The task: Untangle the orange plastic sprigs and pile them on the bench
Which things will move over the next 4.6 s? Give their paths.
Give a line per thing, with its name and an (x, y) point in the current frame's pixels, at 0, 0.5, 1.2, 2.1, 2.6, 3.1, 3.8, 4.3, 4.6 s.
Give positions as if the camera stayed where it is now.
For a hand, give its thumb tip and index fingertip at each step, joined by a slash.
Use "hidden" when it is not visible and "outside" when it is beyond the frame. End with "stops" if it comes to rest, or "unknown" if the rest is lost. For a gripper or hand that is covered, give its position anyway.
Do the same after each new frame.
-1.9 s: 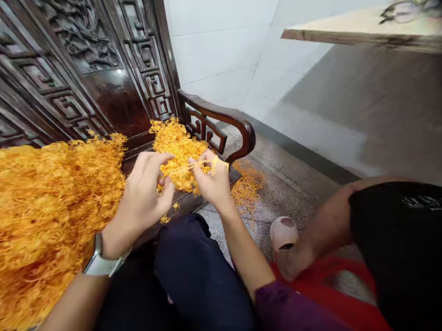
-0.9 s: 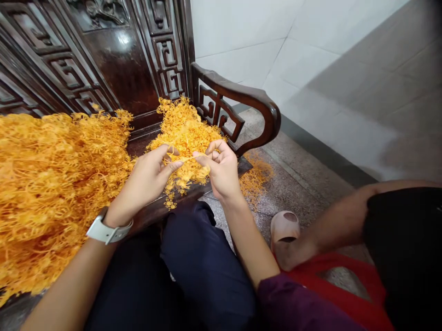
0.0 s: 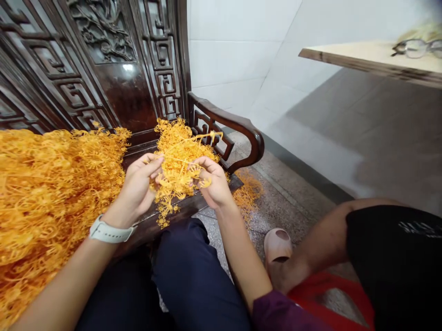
orange plastic sprig with a long bare stem: (181, 158) (187, 169) (153, 150) (78, 138) (83, 143) (104, 145) (123, 150) (123, 156) (115, 154)
left hand: (167, 159)/(160, 163) (174, 172)/(171, 181) (157, 155)/(158, 161) (107, 144)/(94, 156) (99, 150)/(97, 153) (114, 150)/(117, 157) (134, 152)/(131, 159) (133, 155)/(127, 157) (143, 161)/(126, 160)
right hand: (193, 168)/(194, 166) (212, 159)/(215, 160) (186, 181)/(183, 175) (164, 326)/outside (155, 220)/(156, 216) (161, 195)/(161, 192) (177, 173)/(170, 172) (151, 181)/(152, 189) (157, 199)/(158, 205)

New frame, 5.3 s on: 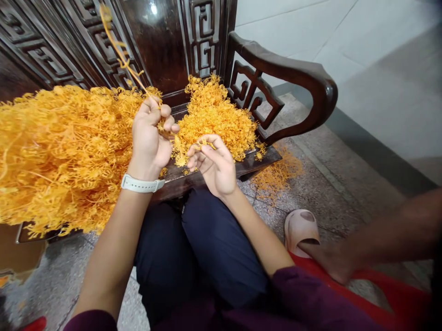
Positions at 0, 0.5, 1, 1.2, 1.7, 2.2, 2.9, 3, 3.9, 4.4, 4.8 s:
orange plastic sprig with a long bare stem: (139, 83) (170, 84) (173, 87) (167, 85) (167, 66) (124, 53) (171, 65) (172, 69) (133, 74) (131, 56) (154, 57)
left hand: (159, 99)/(153, 95) (185, 100)/(180, 100) (184, 101)/(183, 108) (181, 103)/(180, 107) (190, 106)/(182, 112) (146, 91)/(143, 95) (187, 95)/(183, 108) (186, 97)/(181, 109) (148, 88)/(150, 101) (172, 95)/(162, 103) (187, 107)/(174, 106)
right hand: (202, 144)/(202, 143) (178, 153)/(198, 147) (186, 148)/(190, 147) (197, 145)/(197, 149) (203, 147)/(202, 160) (204, 168)/(207, 179) (202, 143)/(202, 147) (202, 142)/(207, 149) (199, 142)/(201, 140) (196, 144)/(204, 134) (200, 142)/(197, 145)

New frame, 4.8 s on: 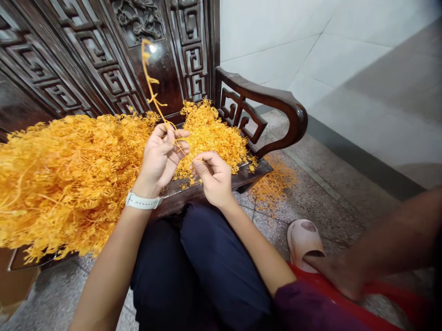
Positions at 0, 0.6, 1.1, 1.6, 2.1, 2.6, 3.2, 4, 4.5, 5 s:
orange plastic sprig with a long bare stem: (154, 99) (140, 109) (150, 108) (167, 115) (177, 108) (151, 108) (146, 194) (156, 203) (123, 204) (130, 210)
orange plastic sprig with flower clusters: hidden hidden hidden (203, 190) (200, 192) (204, 173) (206, 177) (209, 180) (154, 157) (170, 165)
left hand: (181, 133)/(170, 132) (159, 130)/(151, 135) (159, 133)/(163, 135) (172, 135)/(173, 142) (180, 134)/(180, 144) (158, 124)/(160, 139) (167, 129)/(174, 154) (197, 166)/(190, 158) (131, 154)/(122, 142) (156, 163)/(153, 163)
right hand: (193, 161)/(191, 164) (197, 170)/(193, 170) (202, 182)/(200, 175) (209, 166)/(196, 163) (193, 182)/(193, 166) (215, 162)/(213, 156) (221, 160)/(221, 161) (226, 166)/(228, 165) (252, 157)/(252, 155) (196, 190)/(196, 186)

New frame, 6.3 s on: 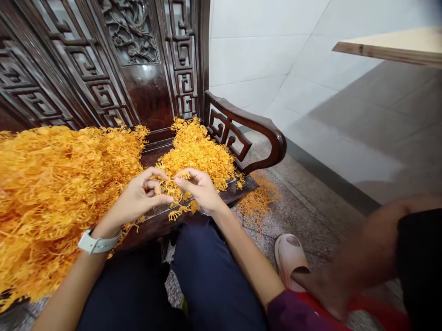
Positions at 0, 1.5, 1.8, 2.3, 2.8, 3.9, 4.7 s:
orange plastic sprig with a long bare stem: (127, 230) (134, 222) (134, 230) hidden hidden (141, 227) (137, 229)
orange plastic sprig with flower clusters: (178, 195) (164, 197) (173, 207) (177, 211) (174, 214) (174, 202) (179, 207)
left hand: (174, 198)/(165, 182) (162, 182)/(163, 178) (177, 193)/(178, 189) (180, 198)/(180, 202) (186, 199)/(185, 207) (169, 182)/(168, 186) (181, 195)/(167, 206)
right hand: (174, 181)/(173, 177) (190, 173)/(188, 167) (175, 185)/(173, 188) (184, 187)/(187, 191) (192, 180)/(193, 191) (183, 183)/(181, 183) (201, 179)/(200, 189)

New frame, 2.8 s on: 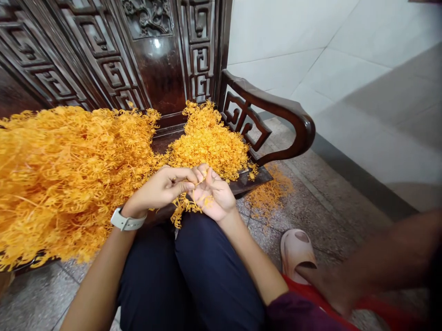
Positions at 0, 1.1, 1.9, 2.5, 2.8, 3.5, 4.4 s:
orange plastic sprig with flower clusters: (185, 200) (184, 188) (189, 193) (159, 208) (176, 186) (196, 182) (204, 199)
left hand: (197, 186)/(195, 194) (181, 167)/(179, 172) (192, 181)/(177, 191) (142, 178)/(140, 187) (162, 156)/(156, 165) (181, 169)/(179, 165) (191, 175)/(184, 182)
right hand: (204, 166)/(205, 178) (194, 170)/(192, 169) (215, 166)/(213, 176) (230, 170)/(221, 182) (211, 162)/(208, 158) (193, 172)/(185, 174) (190, 172)/(189, 172)

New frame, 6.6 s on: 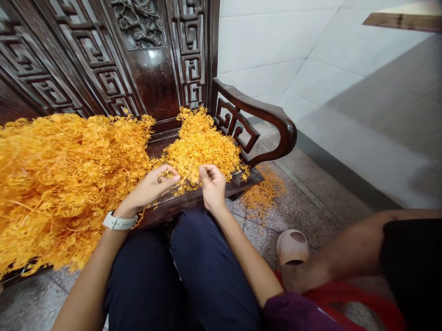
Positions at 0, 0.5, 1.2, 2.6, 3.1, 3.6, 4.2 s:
orange plastic sprig with a long bare stem: (141, 216) (141, 213) (146, 212) (150, 213) stops
orange plastic sprig with flower clusters: (185, 177) (181, 170) (179, 178) (175, 174) (181, 181) (172, 176) (171, 186)
left hand: (182, 180)/(178, 181) (172, 168)/(169, 168) (173, 173)/(164, 182) (160, 167)/(149, 176) (173, 181)/(158, 187) (151, 172)/(136, 180) (160, 177)/(150, 181)
right hand: (200, 167)/(200, 170) (199, 166)/(191, 168) (193, 170)/(192, 173) (183, 182)/(184, 175) (195, 169)/(195, 178) (224, 161)/(226, 167) (183, 179)/(181, 186)

